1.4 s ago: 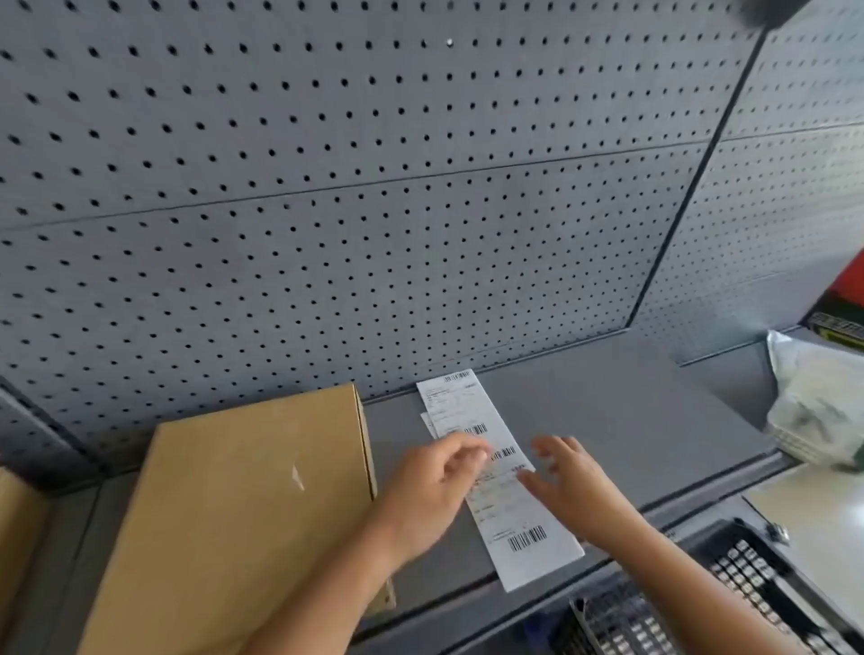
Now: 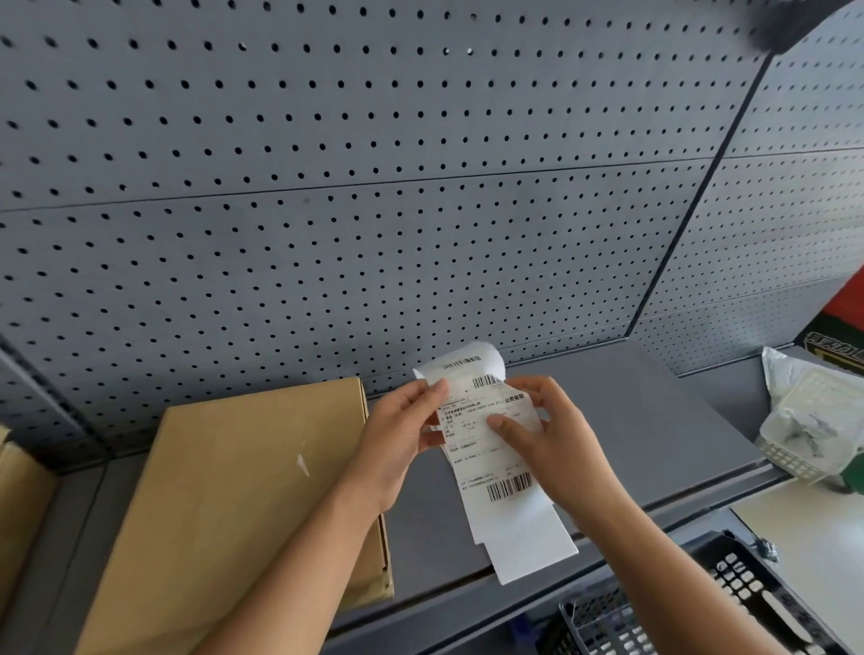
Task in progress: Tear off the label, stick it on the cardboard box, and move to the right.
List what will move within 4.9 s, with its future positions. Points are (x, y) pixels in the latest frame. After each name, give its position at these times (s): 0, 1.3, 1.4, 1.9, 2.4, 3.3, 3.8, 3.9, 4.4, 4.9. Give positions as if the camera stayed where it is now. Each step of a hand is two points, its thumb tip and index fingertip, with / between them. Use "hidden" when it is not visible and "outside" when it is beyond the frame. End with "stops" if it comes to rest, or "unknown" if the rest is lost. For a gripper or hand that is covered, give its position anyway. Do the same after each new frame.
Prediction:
white barcode shipping label: (489, 452) (455, 463) (456, 463) (458, 461) (440, 446) (514, 369) (456, 436) (441, 433) (264, 438) (223, 474)
white barcode shipping label: (463, 367) (396, 442) stops
long white label backing strip: (510, 520) (497, 526) (499, 527) (497, 524) (502, 506) (502, 489) (475, 504) stops
left hand: (445, 383)/(459, 398) (435, 397)/(454, 399) (437, 398)/(453, 401) (442, 399)/(456, 404) (442, 401)/(446, 416) (449, 419)/(458, 425) (405, 363)/(439, 404) (366, 349)/(418, 384) (250, 410)/(268, 412) (191, 452)/(208, 461)
right hand: (494, 413)/(507, 386) (462, 416)/(453, 405) (465, 415)/(454, 403) (470, 416)/(463, 410) (488, 402)/(480, 401) (624, 295)/(608, 284) (504, 315)/(488, 315) (471, 327)/(453, 329) (305, 350)/(303, 308) (277, 433)/(273, 422)

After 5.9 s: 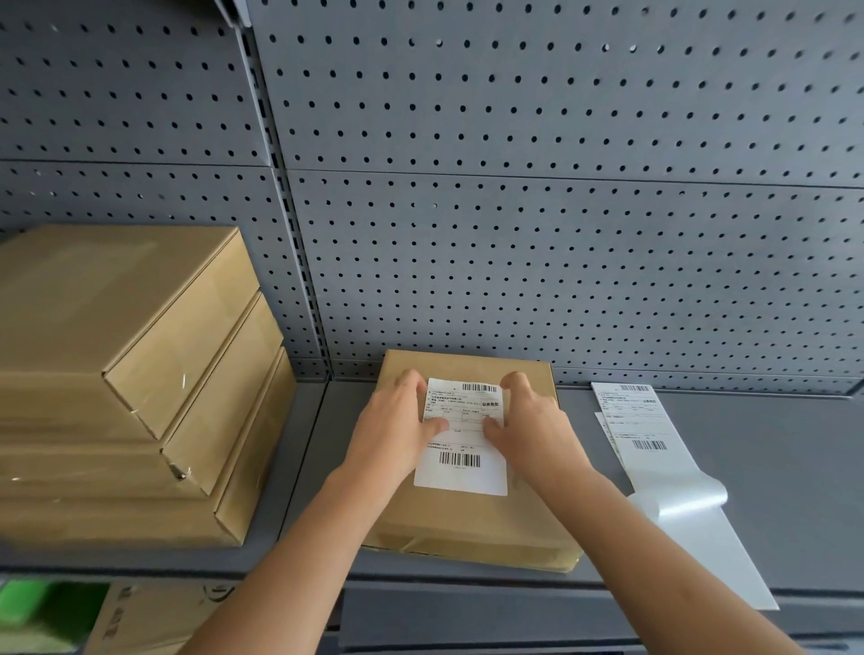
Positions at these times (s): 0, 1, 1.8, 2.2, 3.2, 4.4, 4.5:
flat brown cardboard box: (468, 466) (468, 466) (468, 466) (468, 466) (465, 455) outside outside
white barcode shipping label: (462, 436) (459, 433) (460, 430) (462, 435) (462, 435) outside outside
left hand: (447, 418)/(428, 387) (436, 403)/(435, 364) (445, 454)/(447, 402) (430, 467)/(428, 410) (395, 443)/(386, 430) (857, 447)/(822, 430) outside/(821, 438)
right hand: (494, 417)/(502, 390) (471, 418)/(481, 379) (472, 469)/(471, 416) (480, 490)/(484, 427) (550, 473)/(559, 446) outside outside

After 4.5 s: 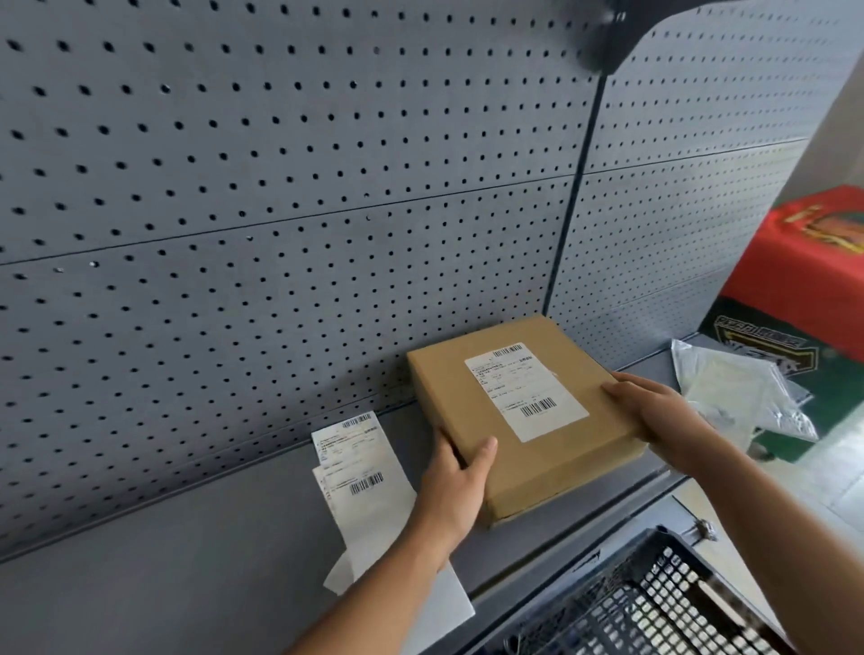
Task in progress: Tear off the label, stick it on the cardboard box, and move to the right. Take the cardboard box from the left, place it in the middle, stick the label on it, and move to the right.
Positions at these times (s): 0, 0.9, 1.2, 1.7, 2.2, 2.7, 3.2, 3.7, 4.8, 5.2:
flat brown cardboard box: (527, 412) (522, 431) stops
brown cardboard box: outside outside outside outside outside outside (42, 490) (156, 557) (51, 636) (51, 636)
white barcode shipping label: (525, 392) (512, 422) stops
left hand: (492, 438)/(475, 425) (237, 404)/(221, 369) outside unknown
right hand: (605, 387)/(597, 380) (412, 360)/(406, 336) (130, 378)/(130, 346) outside outside outside outside (190, 534)/(192, 499) (381, 532)/(406, 480) (379, 469)/(387, 454)

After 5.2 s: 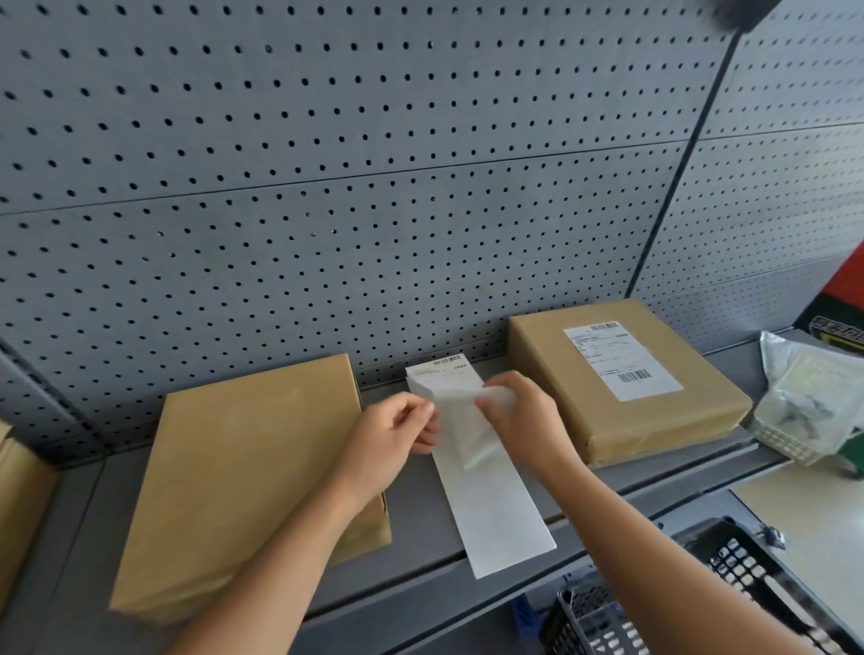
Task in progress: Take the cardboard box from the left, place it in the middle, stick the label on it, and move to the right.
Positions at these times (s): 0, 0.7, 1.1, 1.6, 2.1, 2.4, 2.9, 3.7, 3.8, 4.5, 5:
white barcode shipping label: (443, 378) (417, 385) (440, 411) (448, 425) (451, 436) (450, 437) (442, 435) (444, 386) (454, 368) (445, 362) (317, 407)
long white label backing strip: (475, 459) (442, 482) (447, 502) (453, 508) (457, 515) (459, 521) (452, 522) (433, 478) (439, 482) (483, 505) (384, 461)
left hand: (425, 405)/(434, 419) (394, 383)/(405, 369) (414, 399)/(423, 379) (389, 370)/(419, 384) (403, 384)/(422, 391) (401, 381)/(419, 392) (403, 385)/(417, 399) (396, 413)/(405, 415) unknown
right hand: (481, 397)/(488, 387) (452, 489)/(452, 469) (459, 369)/(459, 345) (435, 373)/(423, 371) (428, 396)/(412, 383) (419, 397)/(409, 388) (427, 391)/(423, 395) (504, 329)/(491, 333) (512, 311)/(495, 315) (481, 248)/(455, 240) (277, 327)/(251, 315)

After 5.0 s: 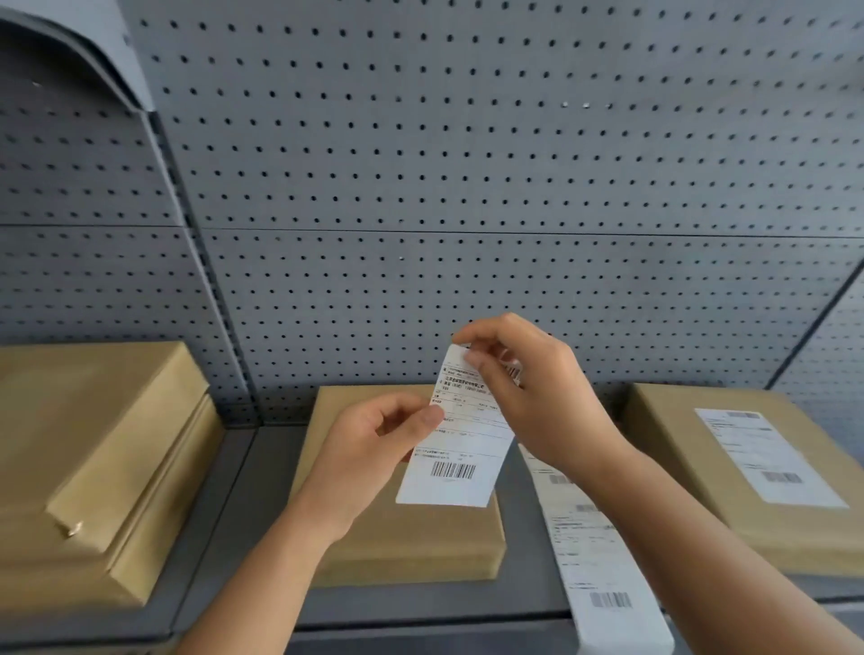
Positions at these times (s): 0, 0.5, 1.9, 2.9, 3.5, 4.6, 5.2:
brown cardboard box: (402, 493) (402, 493) (402, 493) (402, 493) (402, 493) (402, 493) (461, 450)
white barcode shipping label: (462, 429) (380, 424) (397, 456) (394, 455) (391, 456) (392, 457) (464, 425)
left hand: (437, 409)/(453, 421) (347, 408)/(357, 410) (374, 431)/(376, 396) (370, 448)/(372, 407) (360, 481)/(361, 434) (284, 496)/(272, 475) (384, 470)/(387, 445)
right hand: (475, 355)/(457, 341) (420, 409)/(417, 402) (428, 440)/(430, 420) (418, 446)/(424, 409) (413, 479)/(425, 434) (489, 505)/(513, 466) (554, 474)/(543, 458)

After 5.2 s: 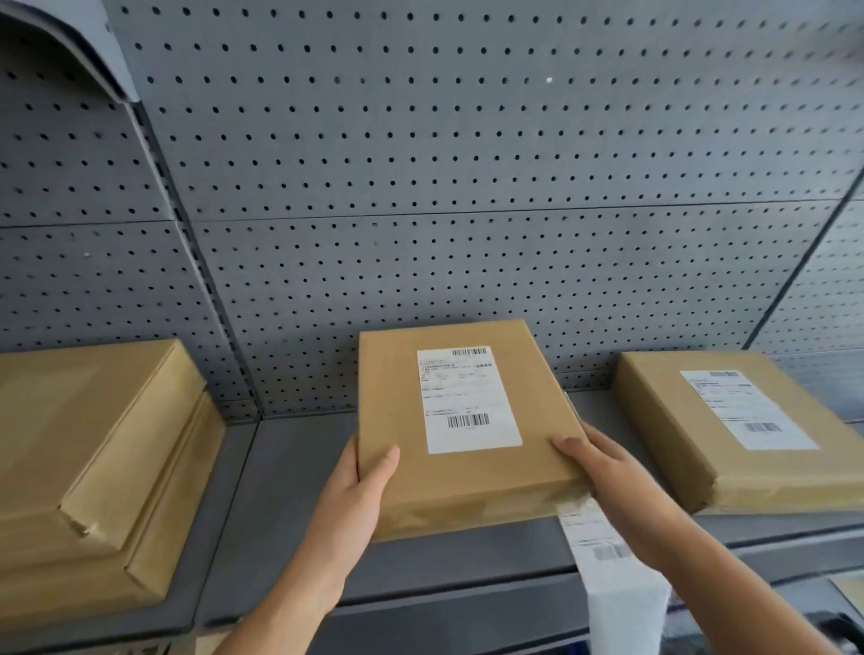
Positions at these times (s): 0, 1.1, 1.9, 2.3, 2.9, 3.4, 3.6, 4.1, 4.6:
brown cardboard box: (466, 421) (734, 393) (719, 390) stops
brown cardboard box: (81, 439) (81, 439) (81, 439) (81, 439) (81, 439) outside (16, 459) (267, 416) (407, 446)
white barcode shipping label: (466, 398) (766, 362) (726, 335) stops
left hand: (393, 446)/(393, 423) (759, 389)/(696, 378) (521, 317)/(491, 302) (204, 324)/(183, 313) outside outside outside (159, 418)/(135, 458) (318, 449)/(296, 490)
right hand: (554, 437)/(543, 423) outside (708, 312)/(705, 296) (447, 294)/(445, 277) (147, 369)/(162, 344) (96, 414)/(155, 381) (128, 408)/(150, 388) (357, 373)/(355, 357) (475, 417)/(469, 402)

